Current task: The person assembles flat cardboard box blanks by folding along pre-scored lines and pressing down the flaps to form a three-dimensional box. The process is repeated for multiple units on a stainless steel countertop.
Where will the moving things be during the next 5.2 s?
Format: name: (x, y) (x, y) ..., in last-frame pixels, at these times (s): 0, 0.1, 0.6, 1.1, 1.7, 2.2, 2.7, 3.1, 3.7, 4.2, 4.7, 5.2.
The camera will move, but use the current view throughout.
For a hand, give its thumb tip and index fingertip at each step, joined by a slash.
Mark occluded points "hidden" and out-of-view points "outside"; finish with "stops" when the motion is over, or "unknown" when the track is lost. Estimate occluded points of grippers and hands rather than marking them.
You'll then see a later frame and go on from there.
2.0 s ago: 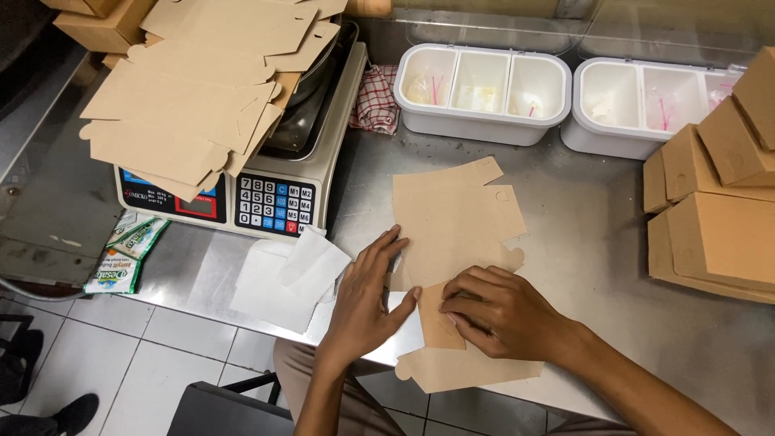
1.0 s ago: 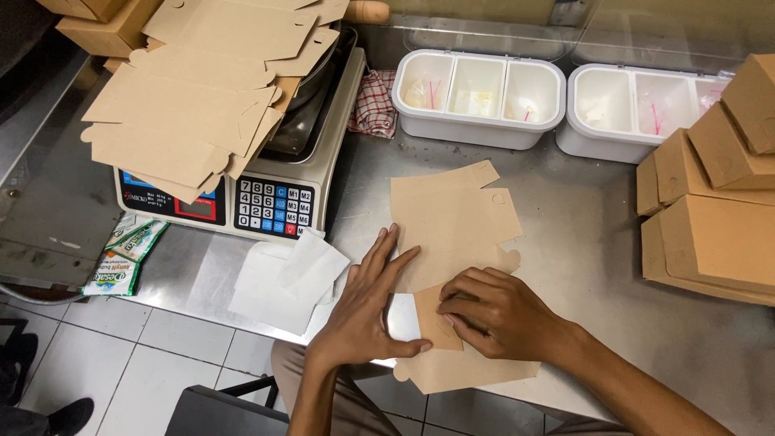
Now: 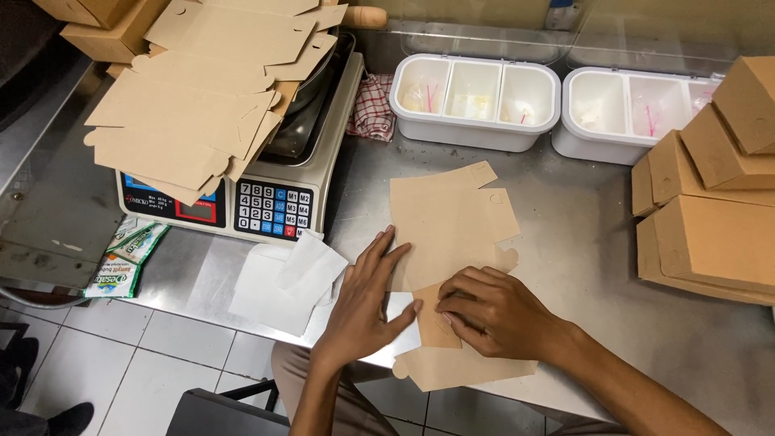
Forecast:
brown cardboard box blank: (455, 276) (454, 276) (454, 276) (454, 276) (454, 276) (454, 275) (454, 276) (453, 276) (457, 275) (456, 274) (466, 277) (455, 312)
left hand: (422, 303)/(412, 245) (425, 316)/(414, 247) (430, 338)/(418, 249) (424, 302)/(409, 244) (426, 308)/(415, 248) (432, 344)/(423, 255) (421, 301)/(412, 267) (428, 329)/(421, 282) (421, 300)/(416, 268) (418, 302)/(420, 269) (412, 334)/(426, 284) (393, 319)/(379, 306)
right hand: (442, 312)/(441, 310) (442, 312)/(443, 311) (443, 312)/(442, 311) (442, 313)/(443, 311) (442, 312)/(444, 311) (443, 316)/(439, 311) (443, 316)/(441, 312) (455, 310)/(441, 311) (462, 311)/(437, 307) (465, 307)/(439, 310) (501, 293)/(483, 301) (527, 282)/(530, 286)

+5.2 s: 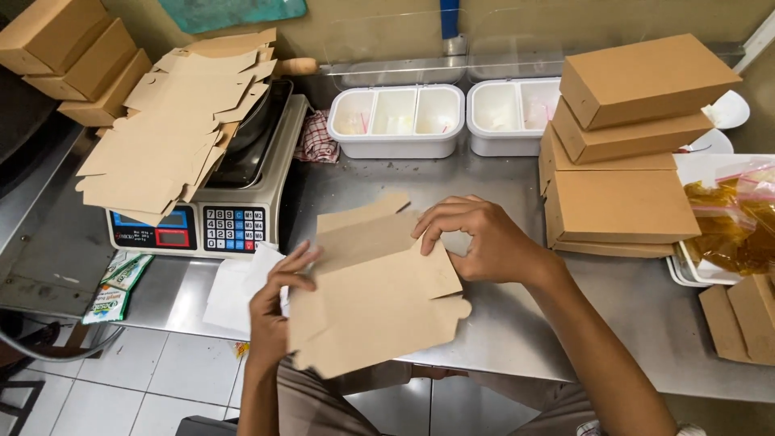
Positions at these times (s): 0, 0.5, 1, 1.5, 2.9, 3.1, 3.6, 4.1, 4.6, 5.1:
brown cardboard box blank: (375, 288) (342, 284) (373, 304) (379, 298) stops
left hand: (327, 302)/(314, 292) (276, 287)/(267, 279) (338, 259)/(313, 233) (386, 280)/(379, 244) (416, 307)/(400, 254) stops
right hand: (432, 257)/(430, 257) (421, 287)/(440, 286) (418, 264)/(444, 274) (415, 248)/(432, 253) (410, 238)/(408, 211) (409, 253)/(405, 212) (411, 275)/(406, 208) (412, 241)/(410, 213) (411, 263)/(407, 214) (410, 267)/(405, 216)

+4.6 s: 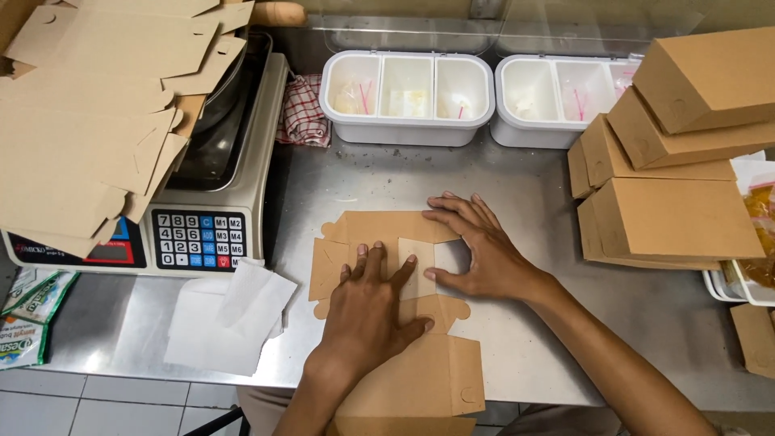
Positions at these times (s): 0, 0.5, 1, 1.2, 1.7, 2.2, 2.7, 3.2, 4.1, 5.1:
brown cardboard box blank: (394, 321) (392, 321) (394, 320) (395, 321) (396, 329) (394, 327) (402, 327) (428, 332) stops
left hand: (430, 324)/(412, 258) (429, 323)/(411, 258) (430, 325)/(410, 261) (430, 334)/(406, 259) (363, 299)/(336, 245) (347, 289)/(334, 227) (353, 293)/(338, 238) (369, 306)/(347, 249) (368, 266)/(372, 244) (373, 286)/(365, 250)
right hand: (428, 276)/(422, 217) (429, 282)/(421, 220) (431, 248)/(424, 220) (430, 255)/(424, 219) (432, 276)/(415, 224) (448, 280)/(416, 260) (450, 265)/(426, 261) (438, 268)/(433, 265) (441, 270)/(405, 258) (440, 267)/(403, 255)

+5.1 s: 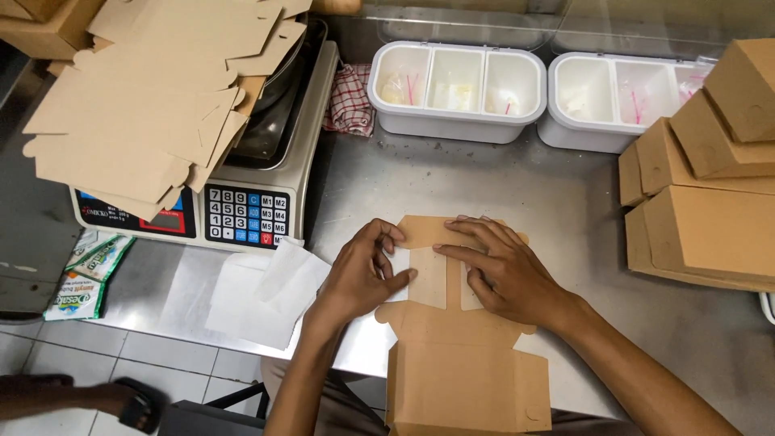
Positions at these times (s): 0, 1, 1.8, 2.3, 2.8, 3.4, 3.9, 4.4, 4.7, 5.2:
left hand: (406, 279)/(400, 243) (407, 295)/(406, 265) (410, 257)/(395, 250) (408, 283)/(402, 260) (408, 293)/(402, 266) (408, 249)/(391, 234) (408, 280)/(403, 255) (408, 275)/(402, 252) (407, 261)/(397, 245) (408, 257)/(397, 243)
right hand: (475, 265)/(439, 251) (479, 268)/(446, 255) (476, 266)/(449, 253) (477, 264)/(451, 252) stops

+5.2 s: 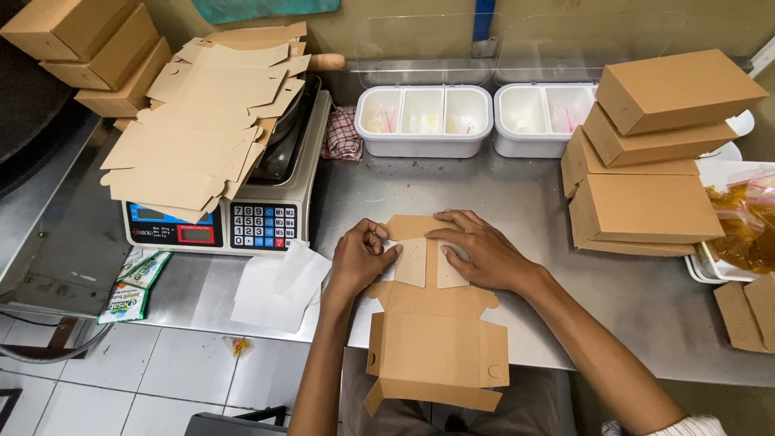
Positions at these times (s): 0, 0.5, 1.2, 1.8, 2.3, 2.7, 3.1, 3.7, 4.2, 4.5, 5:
brown cardboard box blank: (434, 309) (434, 312) (431, 314) (433, 314) (441, 317) (439, 318) (425, 311) (463, 185) (452, 278) (447, 288) (446, 283)
left hand: (393, 250)/(384, 240) (393, 274)/(391, 251) (393, 261)/(380, 237) (395, 258)/(387, 243) (399, 287)/(397, 261) (408, 306)/(398, 260) (393, 277)/(402, 256) (397, 192)/(418, 182) (451, 342)/(473, 329) (476, 363)/(477, 329) (490, 276)/(504, 223)
right hand: (448, 250)/(428, 239) (450, 252)/(430, 242) (450, 252)/(430, 242) (450, 253)/(431, 243) (448, 248)/(431, 240) (448, 251)/(438, 244) (487, 262)/(477, 257) (517, 293)/(506, 278) (554, 258)/(521, 249) (535, 287)/(520, 264) (526, 300)/(526, 259)

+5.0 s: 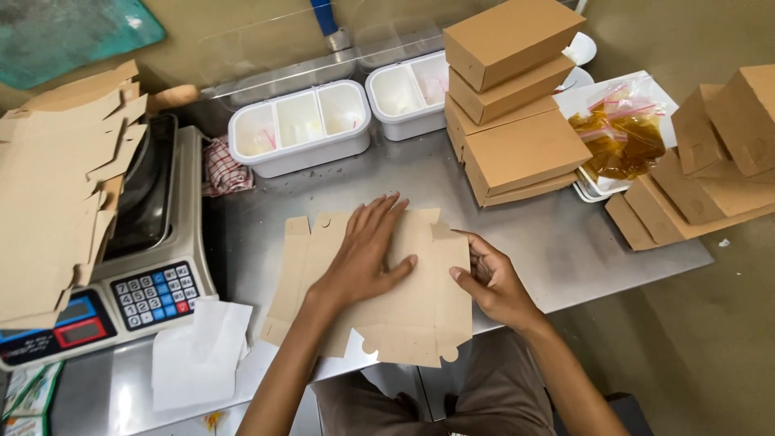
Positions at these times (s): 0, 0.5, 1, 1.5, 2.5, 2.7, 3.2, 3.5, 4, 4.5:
brown cardboard box blank: (373, 285) (370, 288) (351, 284) stops
left hand: (411, 263)/(409, 207) (402, 248)/(404, 222) (418, 259)/(422, 238) (406, 272)/(414, 233) (409, 296)/(415, 237) (409, 278)/(415, 236) stops
right hand: (452, 274)/(441, 234) (479, 249)/(466, 229) (440, 280)/(425, 252) (420, 327)/(416, 248) (436, 259)/(428, 230) (436, 282)/(429, 233) (422, 336)/(428, 231) (425, 324)/(432, 229) (434, 277)/(437, 224) (437, 242)/(435, 229)

